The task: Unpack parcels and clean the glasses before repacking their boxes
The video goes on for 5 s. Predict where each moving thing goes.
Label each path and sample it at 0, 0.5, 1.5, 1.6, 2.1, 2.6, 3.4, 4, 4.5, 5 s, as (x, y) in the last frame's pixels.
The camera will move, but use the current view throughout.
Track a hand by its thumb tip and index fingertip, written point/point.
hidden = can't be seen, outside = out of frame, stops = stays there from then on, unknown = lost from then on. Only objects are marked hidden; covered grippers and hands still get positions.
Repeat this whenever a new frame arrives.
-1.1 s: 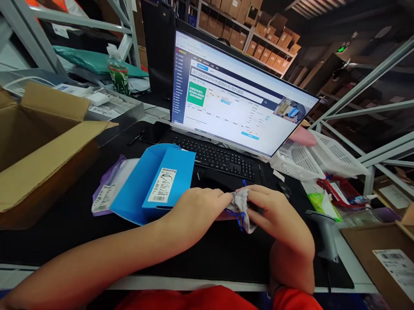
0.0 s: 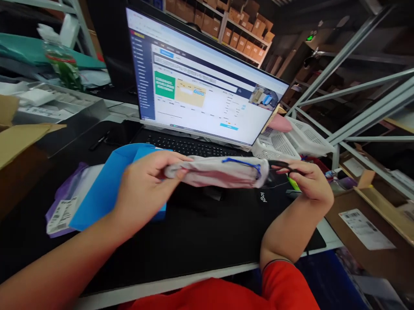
grey drawstring pouch: (217, 172) (209, 178) (208, 185) stops
clear safety glasses with black arms: (277, 170) (254, 146) (207, 173) (199, 172) (200, 151) (210, 138) (209, 163) (205, 173) (203, 165) (201, 157)
left hand: (188, 166)/(189, 166) (189, 187)/(189, 185) (195, 171)/(185, 148) (193, 162)/(185, 158) (190, 148)/(177, 154) (186, 159)/(180, 159) (191, 179)/(187, 139) (183, 175)/(187, 160) unknown
right hand: (287, 173)/(280, 171) (281, 150)/(271, 155) (222, 167)/(222, 175) (221, 166)/(216, 167) (231, 162)/(227, 156) (255, 156)/(239, 156) (242, 165)/(233, 162) (228, 171)/(220, 165) (310, 161)/(317, 161) (316, 136)/(304, 144)

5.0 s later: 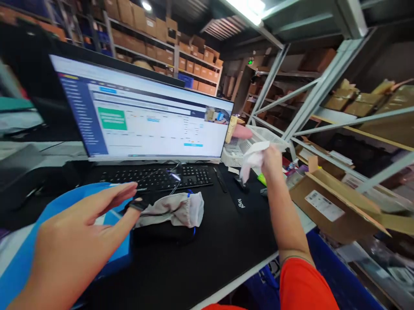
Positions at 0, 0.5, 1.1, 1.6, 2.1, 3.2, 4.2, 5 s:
clear safety glasses with black arms: (158, 184) (147, 180) (159, 181) (160, 178) (161, 184) (166, 209) (158, 220) (151, 229)
white cleaning tissue: (253, 160) (128, 207) (144, 210) (158, 194) (164, 192) (186, 181) (172, 228) (169, 237)
left hand: (129, 200)/(131, 184) (125, 203)/(113, 185) (129, 207)/(121, 184) (135, 204)/(126, 186) (134, 206)/(127, 185) (140, 211)/(147, 186) (133, 219)/(148, 199) (134, 223)/(149, 202)
right hand: (261, 141)/(255, 149) (126, 226)/(137, 216) (153, 209)/(180, 217) (161, 200)/(184, 208) (167, 195)/(189, 204) (192, 182)/(209, 189) (158, 217)/(196, 199) (168, 243)/(197, 217)

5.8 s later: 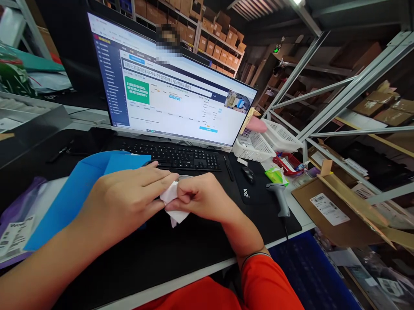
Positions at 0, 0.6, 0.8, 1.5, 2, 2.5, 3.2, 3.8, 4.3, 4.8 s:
clear safety glasses with black arms: (177, 196) (176, 197) (176, 199) (183, 197) (176, 191) (166, 199) (181, 208) (164, 194) (170, 156) (174, 146)
white cleaning tissue: (174, 203) (175, 205) (195, 207) (196, 183) (192, 169) (187, 194) (171, 207) (172, 207) (213, 148) (171, 171)
left hand: (166, 187)/(173, 180) (165, 192)/(173, 182) (158, 183)/(169, 174) (157, 182)/(166, 171) (148, 178)/(157, 164) (152, 184)/(162, 171) (162, 189)/(170, 192) (163, 186)/(173, 183) (133, 161)/(134, 141) (154, 169)/(151, 145)
right hand: (167, 206)/(196, 197) (169, 214)/(200, 201) (193, 215)/(217, 191) (208, 175)/(221, 170) (211, 168)/(221, 165) (192, 197)/(213, 188) (171, 200)/(198, 198) (169, 209)/(202, 204) (223, 144)/(231, 162) (164, 169)/(194, 187)

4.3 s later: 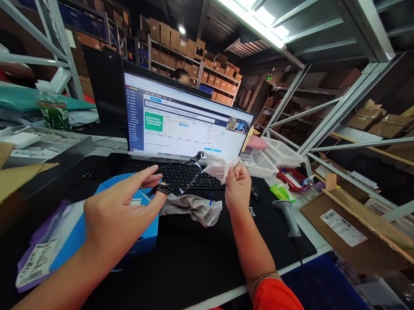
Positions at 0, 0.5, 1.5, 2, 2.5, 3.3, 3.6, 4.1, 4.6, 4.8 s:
clear safety glasses with black arms: (183, 177) (187, 169) (192, 173) (191, 172) (185, 180) (180, 206) (182, 212) (190, 183) (183, 175) (198, 175)
white cleaning tissue: (219, 168) (185, 190) (189, 190) (192, 188) (258, 170) (185, 213) (193, 220) (198, 192) (179, 205) (198, 198)
left hand: (154, 183)/(156, 166) (170, 189)/(172, 169) (174, 194)/(184, 173) (174, 191)/(184, 172) (157, 190)/(169, 169) (177, 200)/(184, 197) (173, 199)/(185, 193) (171, 196)/(184, 172) (182, 207)/(179, 201) (180, 208)/(183, 208)
right hand: (227, 165)/(235, 180) (180, 188)/(204, 204) (187, 189)/(208, 208) (191, 188)/(210, 204) (254, 168)/(270, 186) (182, 212)/(209, 214) (186, 219)/(216, 216) (199, 188)/(220, 203) (166, 217)/(193, 230) (186, 207)/(213, 222)

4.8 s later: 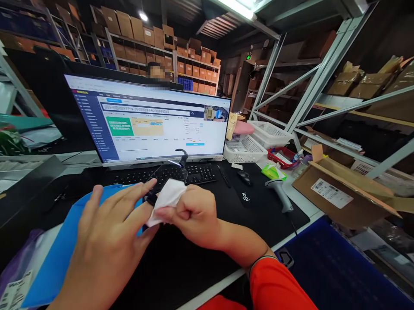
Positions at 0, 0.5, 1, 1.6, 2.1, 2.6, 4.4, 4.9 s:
clear safety glasses with black arms: (168, 175) (166, 178) (169, 177) (172, 182) (169, 187) (179, 206) (173, 215) (170, 218)
white cleaning tissue: (166, 201) (155, 202) (159, 200) (174, 182) (175, 176) (203, 179) (183, 212) (178, 215)
left hand: (151, 215)/(156, 214) (151, 209)/(151, 202) (158, 209)/(160, 212) (159, 209)/(163, 212) (155, 203)/(156, 207) (158, 214)/(157, 221) (157, 214)/(164, 217) (160, 218)/(167, 222)
right hand: (149, 214)/(190, 221) (145, 205)/(184, 212) (159, 203)/(185, 214) (180, 184)/(200, 202) (181, 173)/(207, 179) (204, 188)/(231, 181) (173, 220)/(201, 194) (168, 222)/(199, 198)

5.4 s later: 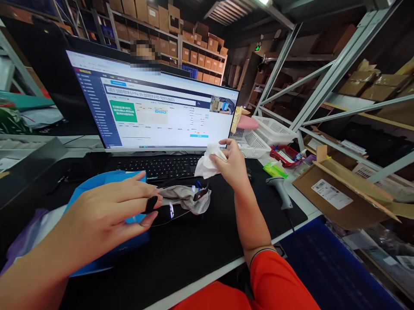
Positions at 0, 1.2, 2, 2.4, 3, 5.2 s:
clear safety glasses with black arms: (176, 207) (177, 217) (168, 179) (141, 159) (173, 169) hidden
white cleaning tissue: hidden (201, 202) (226, 141) (165, 170) (171, 172) (273, 164)
left hand: (151, 208)/(157, 213) (164, 221)/(161, 220) (154, 199)/(153, 195) (135, 184)/(133, 177) (173, 197)/(168, 198) unknown

